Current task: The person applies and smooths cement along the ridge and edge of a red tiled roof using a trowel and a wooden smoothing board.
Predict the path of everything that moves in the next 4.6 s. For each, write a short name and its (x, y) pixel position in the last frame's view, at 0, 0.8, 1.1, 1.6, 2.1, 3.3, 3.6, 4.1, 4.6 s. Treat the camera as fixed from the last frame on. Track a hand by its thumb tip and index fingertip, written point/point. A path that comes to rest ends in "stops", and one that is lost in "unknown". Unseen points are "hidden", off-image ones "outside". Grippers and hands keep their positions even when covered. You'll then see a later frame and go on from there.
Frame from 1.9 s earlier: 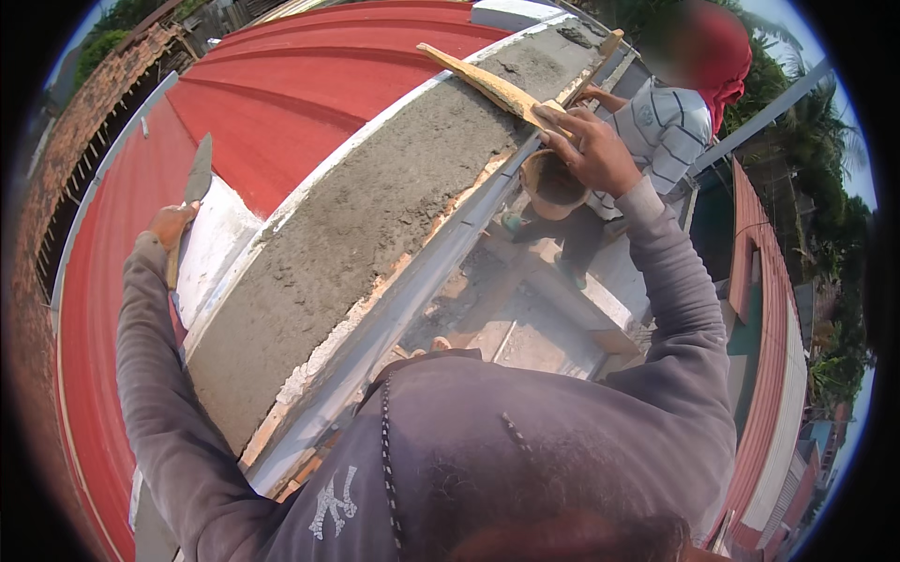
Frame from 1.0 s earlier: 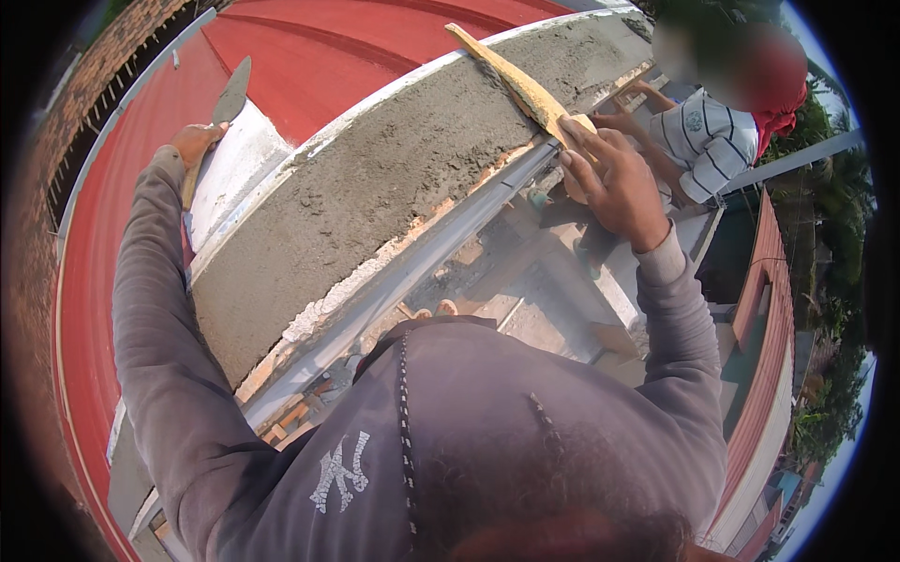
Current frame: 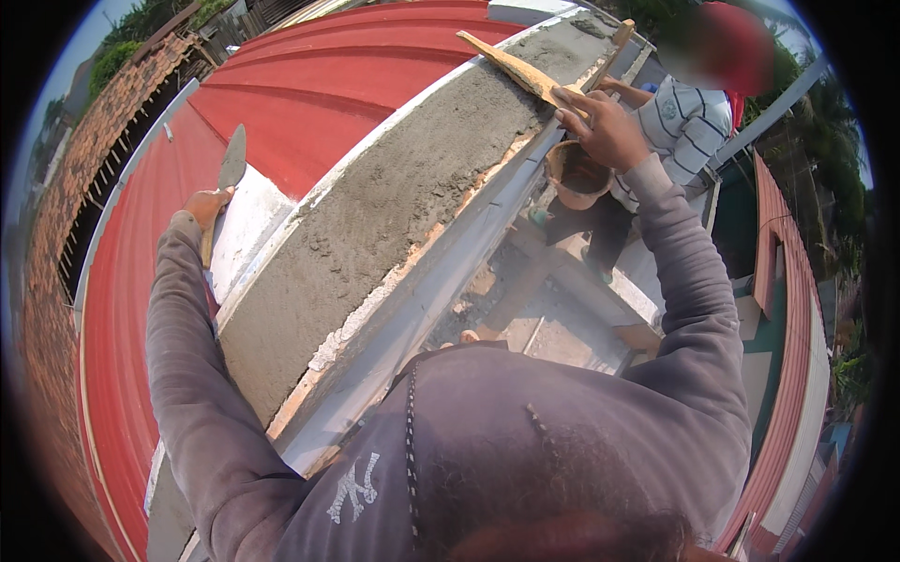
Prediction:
wooden smoothing board: (523, 74) (562, 52) (478, 114) (543, 84) (581, 48) (469, 142) (419, 201) (431, 185) (521, 97)
left hand: (233, 189)/(220, 211) (242, 185)/(232, 205) (225, 204)/(215, 221) (222, 206)/(216, 215) (226, 191)/(219, 207) (230, 189)/(222, 211) (230, 189)/(218, 214) (234, 188)/(220, 212) (228, 194)/(217, 214)
right hand: (563, 117)/(559, 93) (587, 100)/(585, 74) (551, 173)/(537, 133) (582, 125)/(574, 101) (601, 90)/(602, 72) (495, 211)/(510, 160) (491, 259)/(483, 204) (508, 231)/(502, 181) (567, 140)/(569, 108)

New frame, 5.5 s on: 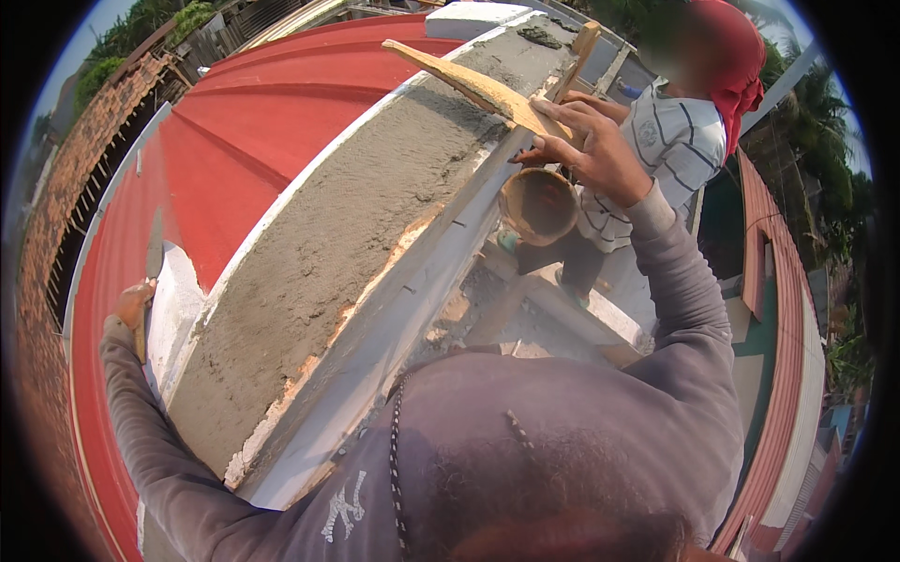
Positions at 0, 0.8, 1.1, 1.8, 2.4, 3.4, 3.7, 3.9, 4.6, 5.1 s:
wooden smoothing board: (489, 94) (537, 54) (563, 35) (537, 66) (549, 46) (557, 50) (512, 86) (478, 123) (434, 182) (557, 78)
right hand: (543, 142)/(539, 103) (570, 93)/(573, 75) (594, 61)/(593, 48) (581, 103)/(577, 77) (588, 76)/(586, 59) (595, 81)/(589, 71) (569, 125)/(561, 101) (558, 170)/(547, 130) (518, 238)/(507, 188) (589, 121)/(592, 96)

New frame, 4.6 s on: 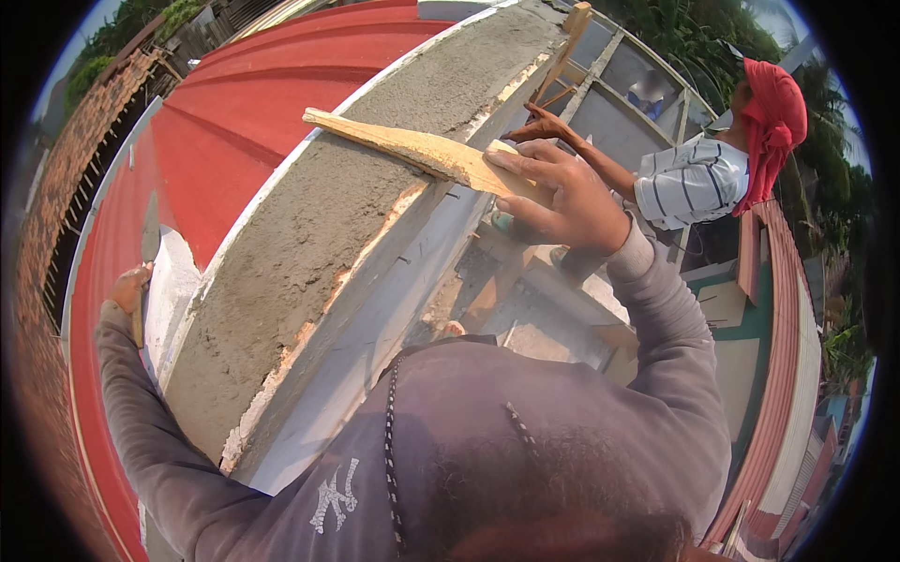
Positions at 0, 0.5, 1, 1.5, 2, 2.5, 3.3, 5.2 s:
wooden smoothing board: (425, 152) (544, 54) (554, 33) (469, 104) (311, 310) (422, 158) (527, 82) (542, 21)
right hand: (509, 204)/(497, 156) (576, 94)/(579, 71) (563, 57)/(578, 48) (524, 154)/(526, 119) (409, 370)/(381, 304) (485, 236)/(492, 180) (556, 128)/(567, 100) (519, 43)/(544, 45)

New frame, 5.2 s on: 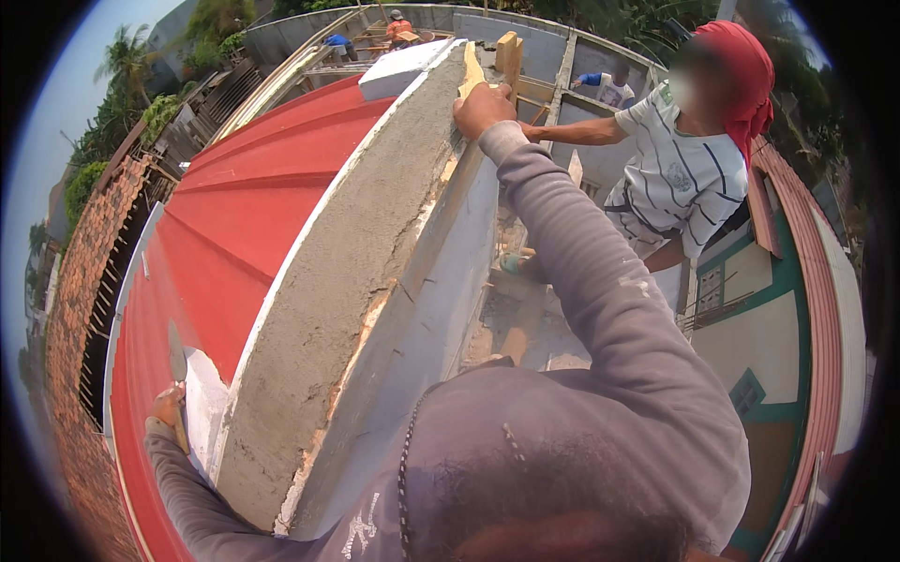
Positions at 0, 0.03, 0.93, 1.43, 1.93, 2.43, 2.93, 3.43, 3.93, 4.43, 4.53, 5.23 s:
wooden smoothing board: (472, 70) (474, 69) (476, 68) (486, 76) (494, 64) (493, 58) (466, 67) (487, 68) (501, 86) (494, 79) (489, 83) (507, 110)
right hand: (458, 103)/(484, 93) (458, 102)/(484, 93) (468, 92)/(494, 90) (462, 103)/(489, 102) (471, 86)/(498, 90) (466, 82)/(487, 85) (458, 90)/(482, 92) (498, 88)/(507, 80) (532, 118)/(535, 94) (517, 109)/(520, 88) (517, 108)/(518, 89) (547, 147)/(541, 115)

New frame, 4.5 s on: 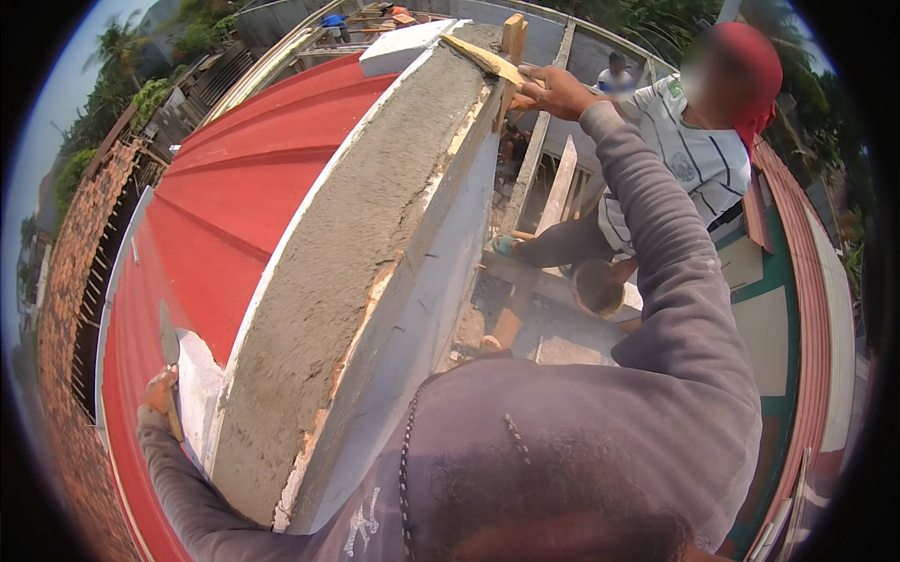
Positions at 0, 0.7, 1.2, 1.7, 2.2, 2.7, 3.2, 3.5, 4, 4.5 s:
wooden smoothing board: (492, 63) (511, 90) (522, 74) (493, 118) (521, 93) (496, 163) (400, 242) (392, 269) (489, 105) (488, 98)
right hand: (520, 89)/(521, 71) (551, 128)/(544, 97) (544, 103)/(551, 83) (532, 163)/(536, 132) (542, 127)/(547, 105) (552, 219)/(548, 174) (494, 284)/(472, 231) (486, 297)/(460, 251) (534, 140)/(531, 109) (531, 129)/(529, 102)

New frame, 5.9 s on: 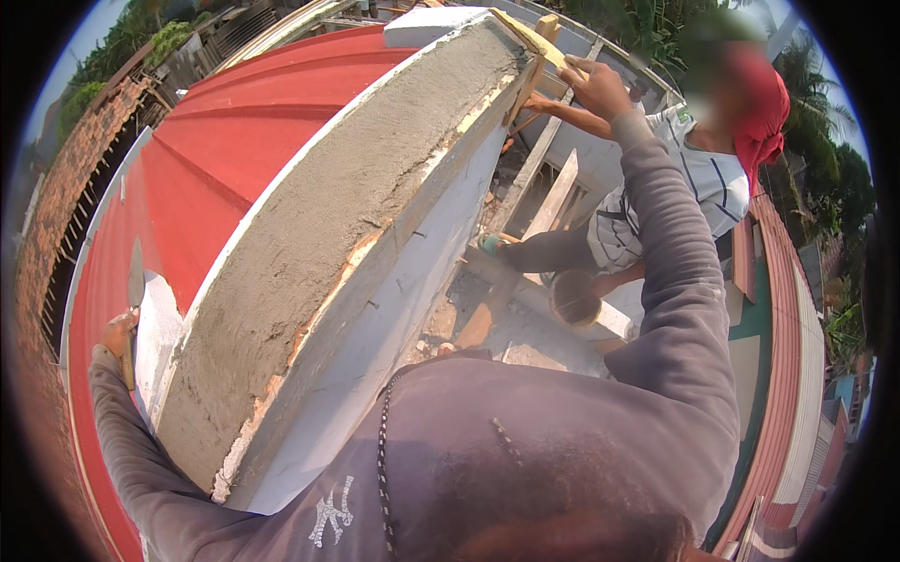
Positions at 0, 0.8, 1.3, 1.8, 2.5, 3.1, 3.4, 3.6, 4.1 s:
wooden smoothing board: (537, 45) (516, 100) (510, 72) (454, 146) (399, 185) (476, 96) (438, 122) (475, 82) (477, 65)
right hand: (557, 71)/(566, 58) (559, 147)/(565, 120) (548, 118)/(557, 98) (516, 216)/(517, 169) (482, 252)/(480, 200) (529, 146)/(528, 113) (506, 162)/(501, 126) (529, 122)/(530, 95) (523, 90)/(526, 71)

